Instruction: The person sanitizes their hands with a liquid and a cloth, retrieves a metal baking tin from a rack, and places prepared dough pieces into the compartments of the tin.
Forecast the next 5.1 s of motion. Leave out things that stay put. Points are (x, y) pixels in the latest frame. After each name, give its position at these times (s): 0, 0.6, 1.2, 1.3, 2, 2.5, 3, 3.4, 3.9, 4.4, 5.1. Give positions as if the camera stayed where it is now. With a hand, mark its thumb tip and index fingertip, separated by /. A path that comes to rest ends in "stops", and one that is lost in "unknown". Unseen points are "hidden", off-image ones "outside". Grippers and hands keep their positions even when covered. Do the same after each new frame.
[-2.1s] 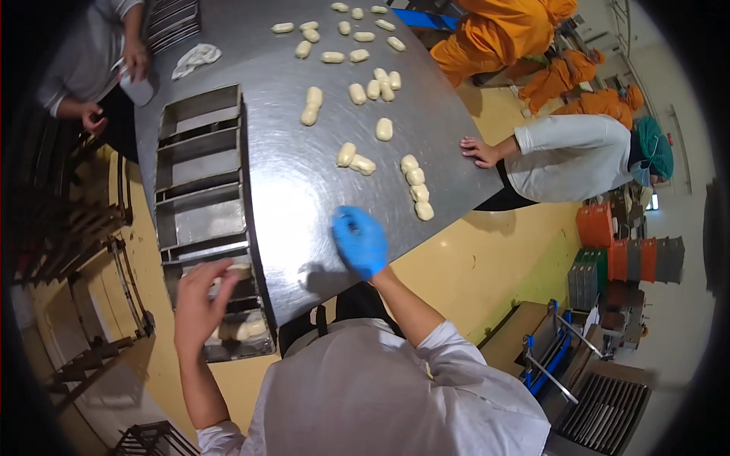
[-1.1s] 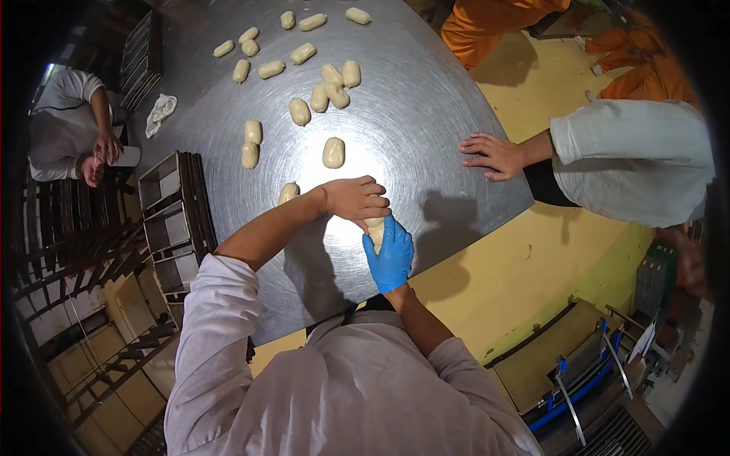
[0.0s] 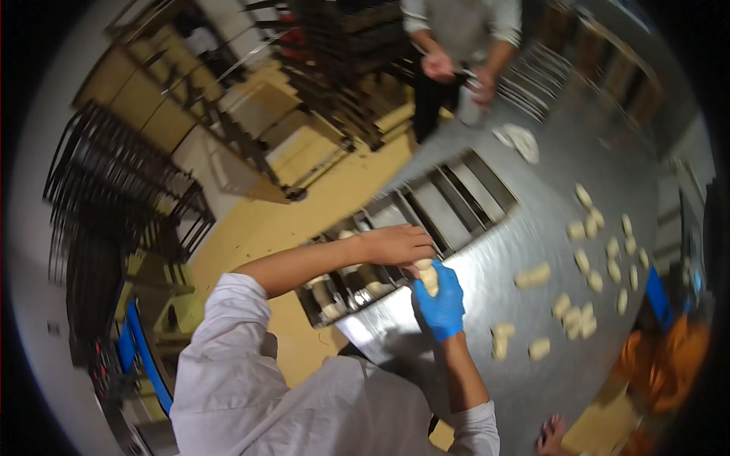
row of joined dough pieces: (427, 274) (408, 243) (407, 244) (407, 244) (396, 227) (402, 236) stops
left hand: (417, 280)/(430, 258) (399, 239)/(410, 237) (402, 229)/(409, 230) (394, 218)/(409, 217) (375, 211)/(385, 198) (300, 253)/(305, 252) (305, 267)/(328, 272) (307, 271)/(325, 285) (306, 267)/(331, 279) (311, 280)/(339, 289) outside
right hand: (422, 282)/(434, 264) (407, 261)/(415, 241) (410, 258)/(418, 235) (432, 252)/(436, 236) (404, 257)/(406, 250) (325, 279)/(326, 266) (326, 258)/(335, 276) (327, 251)/(334, 273) (318, 238)/(324, 255) (335, 269)/(341, 281) (359, 286)/(345, 294)

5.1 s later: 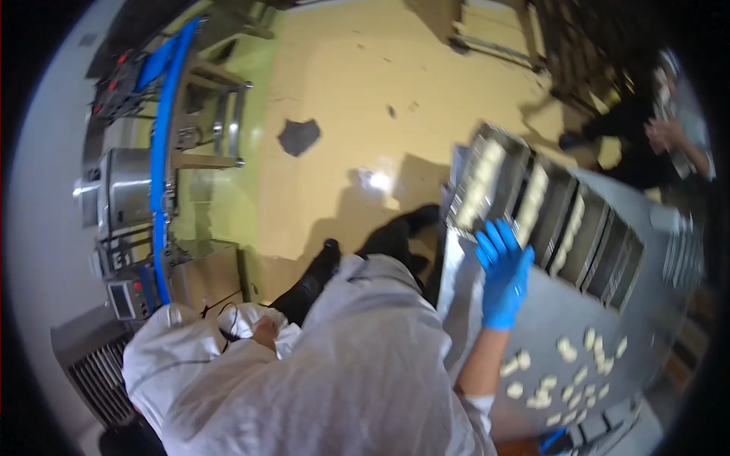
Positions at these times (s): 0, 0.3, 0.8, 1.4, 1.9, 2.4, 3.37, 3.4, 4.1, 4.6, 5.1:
left hand: (266, 311)/(271, 313) (325, 210)/(328, 212) (484, 162)/(493, 157) (506, 211)/(519, 208) (519, 328)/(503, 332) (489, 351)/(472, 359) (451, 412)/(470, 411) (434, 413)/(461, 414) (393, 392)/(422, 403) (480, 316)/(482, 318) (161, 374)/(193, 391)
right hand: (532, 248)/(500, 225) (525, 291)/(504, 261) (465, 227)/(475, 215) (485, 221)/(497, 215) (498, 332)/(525, 343) (467, 380)/(487, 365) (471, 378)/(488, 363) (471, 374)/(488, 356) (438, 366)/(465, 355) (451, 323)/(502, 329) (437, 304)/(444, 296)

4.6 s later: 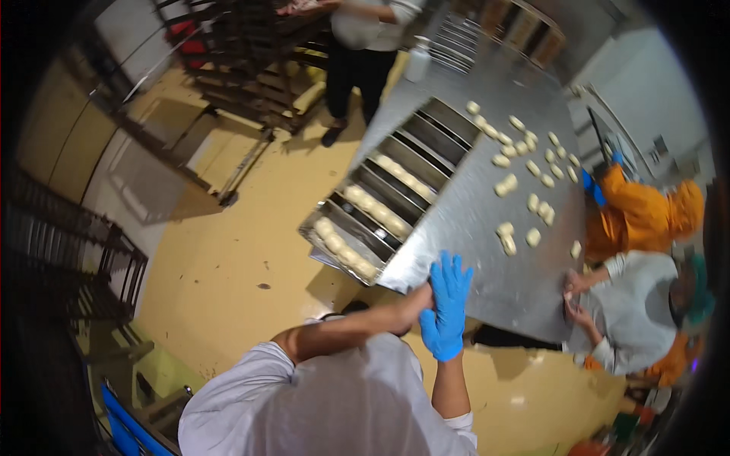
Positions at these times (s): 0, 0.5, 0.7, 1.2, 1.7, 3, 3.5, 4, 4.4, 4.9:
oval dough piece: (504, 229) (504, 229) (504, 229) (504, 229) (499, 236) (524, 246) (525, 239) (510, 237) (499, 258) (522, 247)
oval dough piece: (509, 244) (509, 244) (509, 244) (509, 244) (501, 250) (512, 267) (506, 275) (507, 284) (490, 290) (502, 285)
left hand: (446, 279)/(453, 276) outside outside/(416, 443) (555, 342)/(558, 334) (500, 242)/(492, 229) (511, 259)/(506, 247) (503, 253)/(502, 241) (485, 254)/(488, 240) (470, 269)/(477, 259) (502, 276)/(499, 261)
right hand: (437, 307)/(455, 268) (435, 309)/(431, 301) (440, 313)/(441, 304) (495, 281)/(506, 278) (494, 250)/(499, 245) (507, 270)/(512, 256) (503, 280)/(503, 267) (506, 282)/(504, 276) (497, 298)/(505, 287) (509, 288)/(502, 279)

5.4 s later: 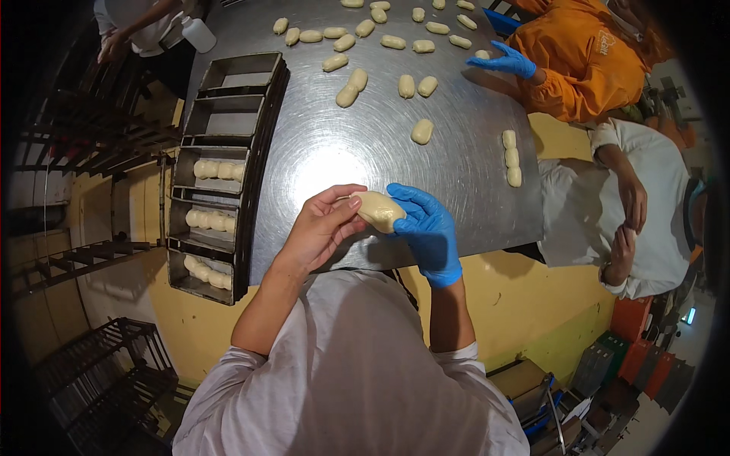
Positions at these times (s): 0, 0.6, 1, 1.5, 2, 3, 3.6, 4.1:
oval dough piece: (379, 211) (350, 222) (336, 220) (330, 225) (328, 225) (342, 221) (369, 218) (390, 211)
left hand: (356, 200)/(366, 190) (340, 241)/(321, 214) (331, 233)/(331, 193) (321, 244)/(321, 204) (317, 238)/(323, 201) (335, 233)/(342, 204) (365, 222)/(364, 202) (337, 216)/(333, 182)
right hand: (396, 220)/(394, 190) (380, 224)/(375, 194) (349, 244)/(358, 200) (355, 239)/(354, 207) (357, 238)/(351, 214) (363, 222)/(356, 209) (380, 228)/(382, 211) (395, 214)/(398, 203)

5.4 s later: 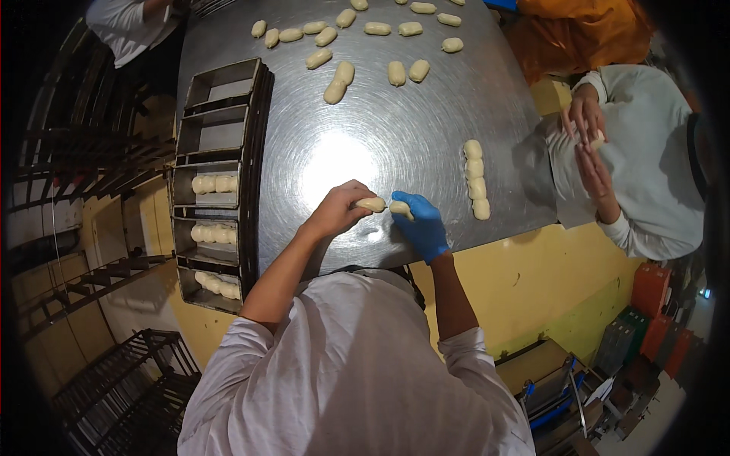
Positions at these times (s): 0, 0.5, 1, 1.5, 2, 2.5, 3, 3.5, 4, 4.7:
oval dough piece: (370, 205) (374, 203) (377, 197) (376, 200) (379, 202) (376, 202) (380, 196) (392, 199) (380, 198) (381, 195)
oval dough piece: (400, 209) (392, 210) (394, 204) (391, 209) (392, 210) (391, 209) (397, 203) (412, 225) (395, 210) (399, 205)
left hand: (371, 214)/(377, 200) (370, 209)/(373, 188) (371, 201)/(373, 187) (373, 206)/(379, 190) (374, 211)/(382, 196) (377, 213)/(381, 192) (377, 191)/(381, 188) (386, 216)/(393, 189) (381, 212)/(383, 195) (372, 190)/(373, 168)
right hand: (394, 213)/(396, 202) (385, 221)/(392, 196) (384, 208)/(389, 194) (385, 214)/(390, 195) (384, 218)/(392, 191) (385, 219)/(393, 193) (383, 207)/(383, 196) (409, 210)/(393, 206) (386, 215)/(391, 189) (397, 214)/(410, 190)

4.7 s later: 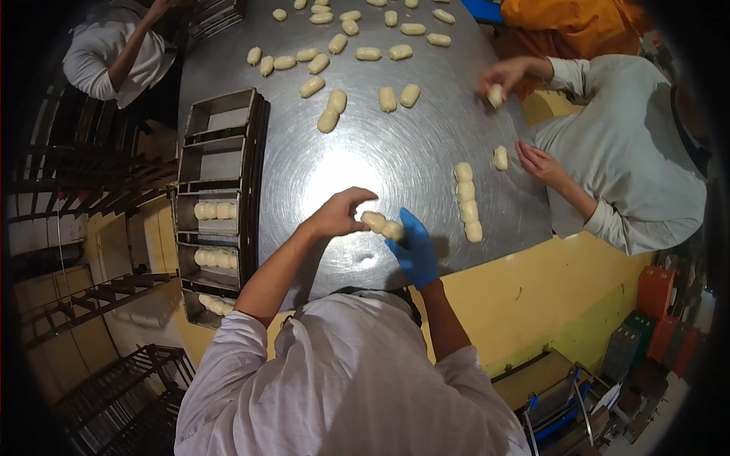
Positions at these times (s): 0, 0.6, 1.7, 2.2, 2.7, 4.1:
oval dough piece: (392, 230) (393, 232) (393, 232) (393, 232) (394, 231) (376, 225)
oval dough piece: (327, 120) (323, 127) (342, 233) (343, 201) (354, 211) hidden
oval dough piece: (336, 101) (336, 101) (336, 101) (336, 101) (336, 101) (366, 172)
left hand: (366, 216)/(368, 195) (330, 133)/(322, 127) (349, 242)/(344, 214) (348, 197)/(349, 194) (362, 214)/(356, 204) (380, 184)/(363, 145)
right hand: (392, 238)/(403, 215) (409, 237)/(414, 224) (365, 235)/(361, 206) (418, 230)/(418, 221) (395, 240)/(401, 223) (375, 211)/(389, 173)

